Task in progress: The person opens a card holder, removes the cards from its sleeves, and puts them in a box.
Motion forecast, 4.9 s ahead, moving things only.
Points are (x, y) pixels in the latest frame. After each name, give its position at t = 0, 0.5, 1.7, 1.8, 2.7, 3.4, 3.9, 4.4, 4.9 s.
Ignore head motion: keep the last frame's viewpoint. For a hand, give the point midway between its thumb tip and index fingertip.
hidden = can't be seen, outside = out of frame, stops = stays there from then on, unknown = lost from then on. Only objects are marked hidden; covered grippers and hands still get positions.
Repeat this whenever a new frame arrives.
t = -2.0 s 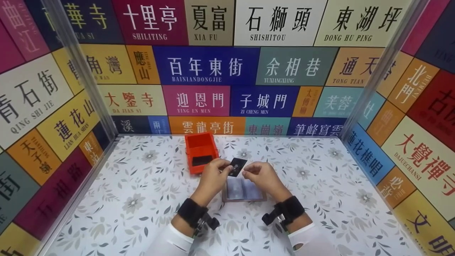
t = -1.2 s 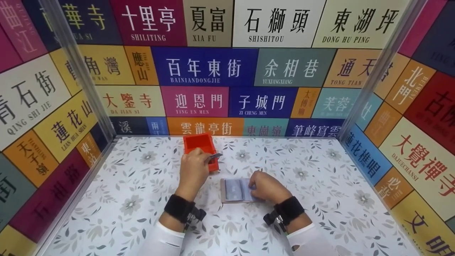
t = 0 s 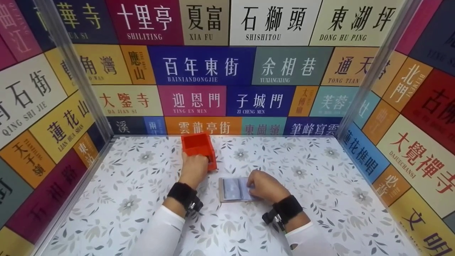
left hand: (208, 162) (217, 163) (231, 188) (231, 188) (232, 186) (232, 185) (229, 189) (230, 189) (233, 189)
right hand: (254, 186) (254, 185) (254, 186) (255, 186) (249, 180) (243, 187) (259, 177) (262, 184) (258, 184)

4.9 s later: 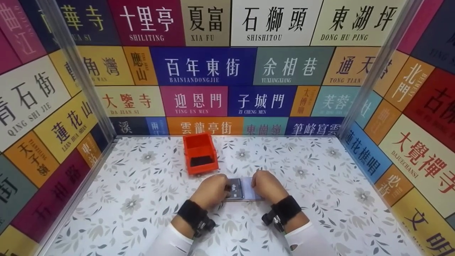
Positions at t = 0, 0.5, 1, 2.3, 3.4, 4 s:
black card with white print: (235, 188) (236, 189) (236, 188) (237, 186) (247, 169) (239, 168)
left hand: (235, 189) (236, 190) (235, 189) (235, 190) (239, 180) (239, 163)
right hand: (260, 183) (258, 183) (250, 175) (246, 178) (254, 166) (246, 166)

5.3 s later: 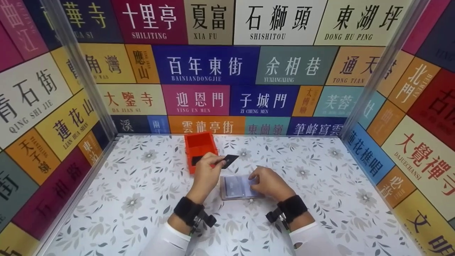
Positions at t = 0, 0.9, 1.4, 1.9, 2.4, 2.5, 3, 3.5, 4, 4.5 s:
black card with white print: (227, 161) (209, 159) (211, 160) (210, 159) (203, 160) stops
left hand: (230, 156) (207, 154) (211, 154) (211, 160) (230, 174) (231, 178) (232, 189) (232, 189) (234, 189) (236, 187)

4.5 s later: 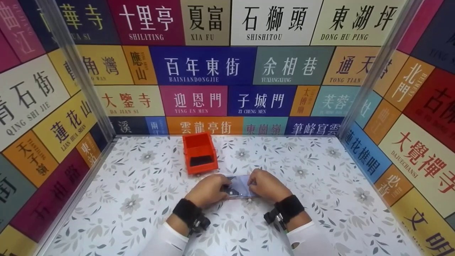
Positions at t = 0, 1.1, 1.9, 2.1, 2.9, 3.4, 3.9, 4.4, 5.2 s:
card holder with clear sleeves: (240, 187) (239, 187) (239, 188) (240, 188) (241, 188) (240, 192) (240, 195) (239, 196) (240, 190)
black card with white print: (232, 190) (232, 187) (232, 187) (231, 187) (233, 187) (234, 186) (235, 184) (236, 183) (239, 169)
right hand: (254, 183) (250, 176) (253, 181) (253, 181) (252, 181) (245, 176) (244, 174) (242, 178) (248, 168)

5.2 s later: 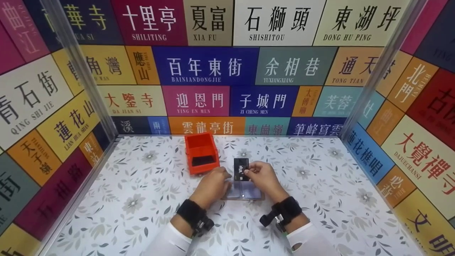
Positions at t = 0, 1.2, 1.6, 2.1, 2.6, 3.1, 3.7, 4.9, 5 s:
black card with white print: (241, 169) (235, 169) (225, 165) (210, 159) (210, 160) (210, 159) (207, 156) (203, 158) (203, 158)
left hand: (236, 179) (235, 165) (226, 160) (210, 154) (208, 154) (210, 157) (210, 161) (235, 184) (234, 185)
right hand: (250, 168) (247, 173) (253, 183) stops

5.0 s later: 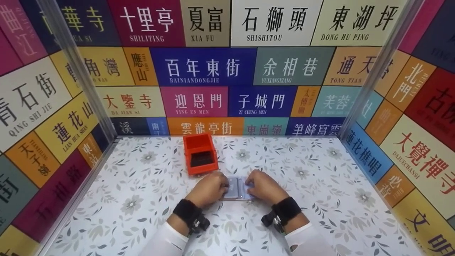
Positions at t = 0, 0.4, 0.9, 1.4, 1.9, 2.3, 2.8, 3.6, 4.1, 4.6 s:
right hand: (252, 185) (252, 185) (252, 185) (252, 185) (242, 180) (238, 186) (242, 186) (257, 179) (255, 183) (251, 177)

